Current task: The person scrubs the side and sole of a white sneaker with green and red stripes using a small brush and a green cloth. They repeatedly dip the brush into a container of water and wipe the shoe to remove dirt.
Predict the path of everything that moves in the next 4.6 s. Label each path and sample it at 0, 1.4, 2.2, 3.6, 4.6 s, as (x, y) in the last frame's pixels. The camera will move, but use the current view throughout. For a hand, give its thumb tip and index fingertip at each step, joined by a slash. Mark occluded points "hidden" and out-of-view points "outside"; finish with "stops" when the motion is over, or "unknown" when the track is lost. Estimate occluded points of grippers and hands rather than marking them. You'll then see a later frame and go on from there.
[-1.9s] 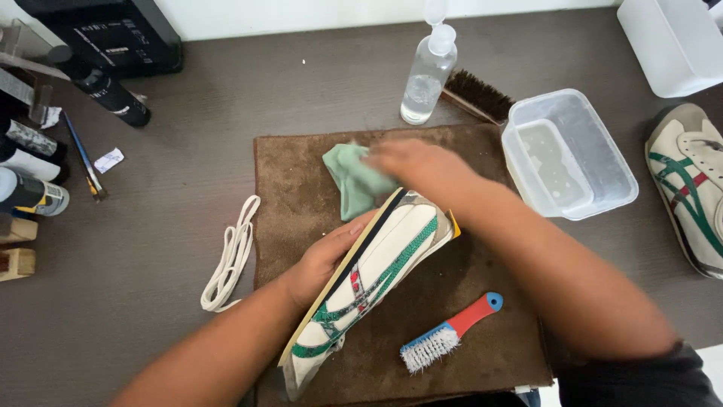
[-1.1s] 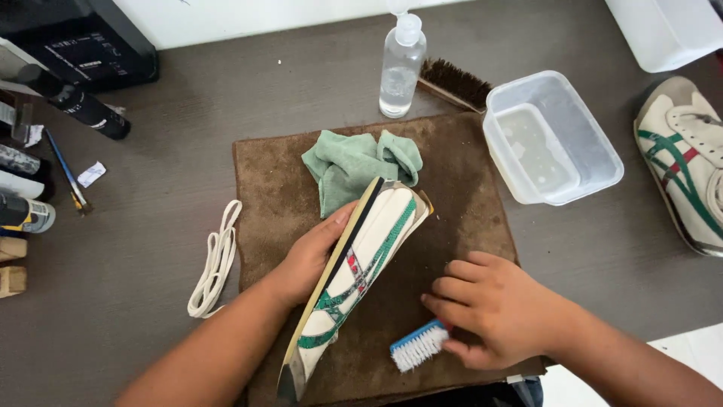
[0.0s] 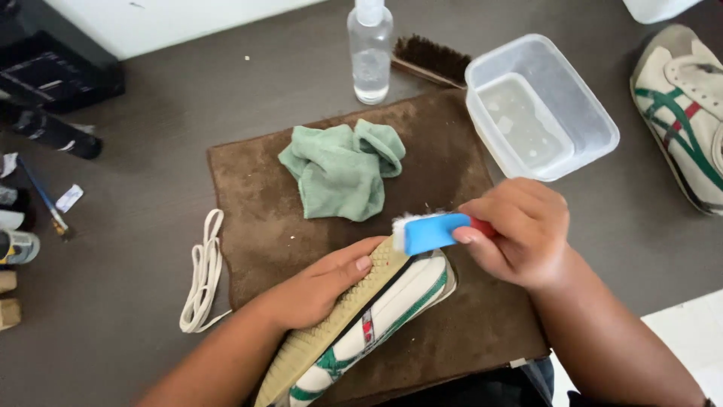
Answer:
unlaced white sneaker with green and red stripes: (352, 320) (358, 321) (347, 320) (350, 321) (349, 292)
blue and red scrub brush: (454, 227) (439, 231) (405, 278) (407, 255) (635, 70)
left hand: (367, 258)/(399, 237) (376, 267)/(404, 244) (370, 251)/(392, 228) (364, 247)/(382, 224) (343, 227)/(368, 209)
right hand: (457, 232)/(458, 208) (427, 195)/(445, 209) (423, 230)/(448, 249) (383, 230)/(417, 229) (630, 98)/(641, 64)

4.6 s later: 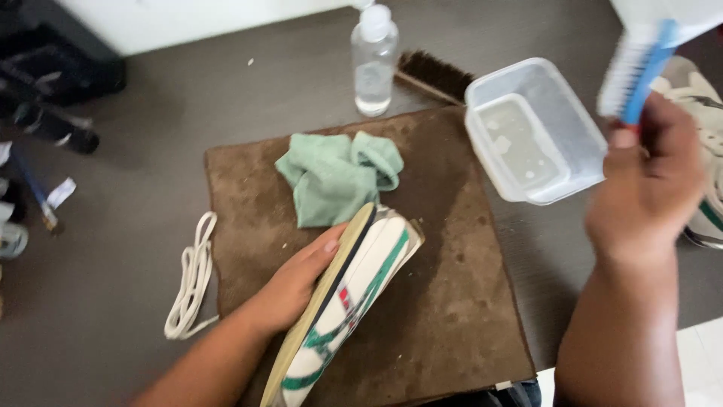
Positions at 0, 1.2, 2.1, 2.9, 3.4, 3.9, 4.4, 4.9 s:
unlaced white sneaker with green and red stripes: (338, 305) (350, 287) (350, 290) stops
blue and red scrub brush: (633, 102) (539, 140) (534, 142) (529, 142) (527, 141) stops
right hand: (627, 129)/(639, 97) (546, 153)/(548, 145) (546, 157)/(541, 161) (533, 153)/(533, 158) (532, 155)/(530, 157) stops

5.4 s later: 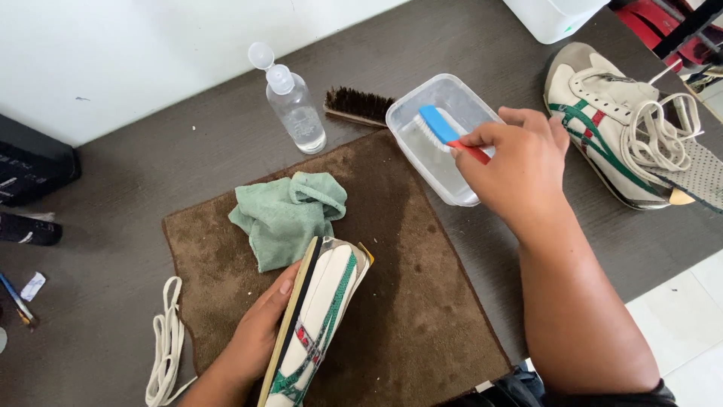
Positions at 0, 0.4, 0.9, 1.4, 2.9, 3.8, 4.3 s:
blue and red scrub brush: (451, 138) (461, 112) (463, 106) (464, 107) (469, 105) (460, 112) (461, 112)
right hand: (459, 152)/(460, 146) (471, 132)/(472, 128) (465, 134)/(480, 109) (461, 138)/(477, 107) (462, 141)/(495, 86) (460, 140)/(477, 94) (462, 144)/(483, 93)

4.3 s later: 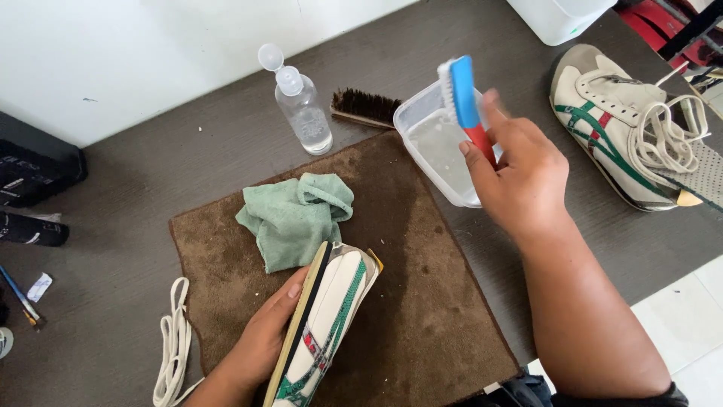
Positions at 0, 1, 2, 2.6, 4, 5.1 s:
unlaced white sneaker with green and red stripes: (319, 330) (317, 330) (317, 330) (316, 329) (312, 374) (320, 371)
blue and red scrub brush: (468, 114) (473, 107) (464, 115) (474, 110) (367, 275) (356, 318)
left hand: (299, 282)/(326, 261) (296, 281)/(327, 261) (295, 282)/(321, 262) (296, 280)/(323, 263) (317, 302)/(350, 272) (325, 310)/(339, 271)
right hand: (469, 145)/(490, 95) (469, 141)/(501, 84) (471, 145)/(497, 90) (474, 144)/(517, 75) (390, 275)/(369, 253) (366, 263)/(368, 268)

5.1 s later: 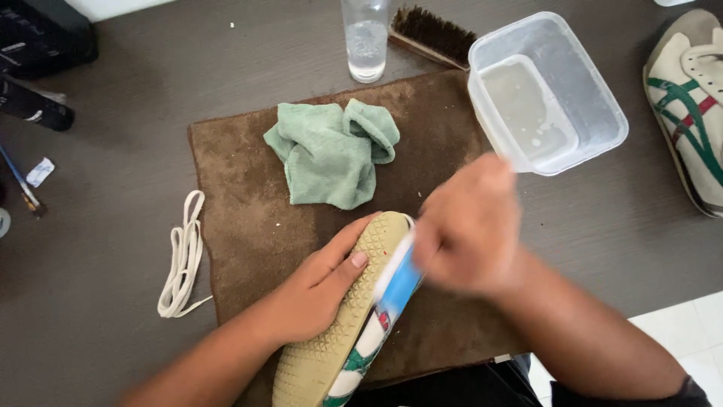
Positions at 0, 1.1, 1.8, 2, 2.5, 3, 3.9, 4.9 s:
blue and red scrub brush: (404, 269) (416, 249) (375, 340) (428, 231) (435, 225) (419, 260) (392, 302) (380, 339)
right hand: (428, 212)/(427, 218) (436, 199)/(437, 207) (364, 315)/(392, 301) (436, 192)/(456, 203) (445, 183)/(467, 195) (439, 212)/(436, 209) (411, 243)/(441, 266) (377, 329)/(398, 303)

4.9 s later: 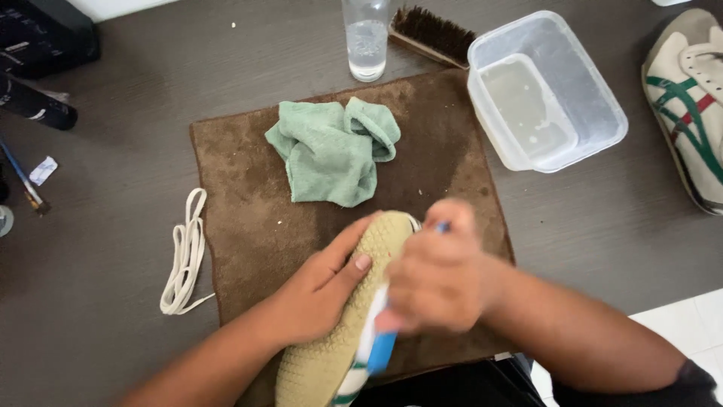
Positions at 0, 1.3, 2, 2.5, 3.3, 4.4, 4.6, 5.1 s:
blue and red scrub brush: (383, 333) (356, 375) (402, 276) (369, 348) (407, 272) (368, 337) (384, 292) (367, 325)
left hand: (367, 255)/(382, 214) (361, 255)/(373, 211) (361, 253)/(377, 214) (363, 253)/(379, 214) (363, 253)/(379, 214) (357, 249)/(371, 210) (355, 243)/(371, 205) (354, 244)/(370, 205)
right hand: (380, 323)/(400, 297) (355, 363)/(392, 330) (400, 264)/(444, 223) (358, 340)/(395, 314) (409, 256)/(440, 222) (360, 328)/(392, 289) (383, 291)/(428, 250) (360, 323)/(413, 284)

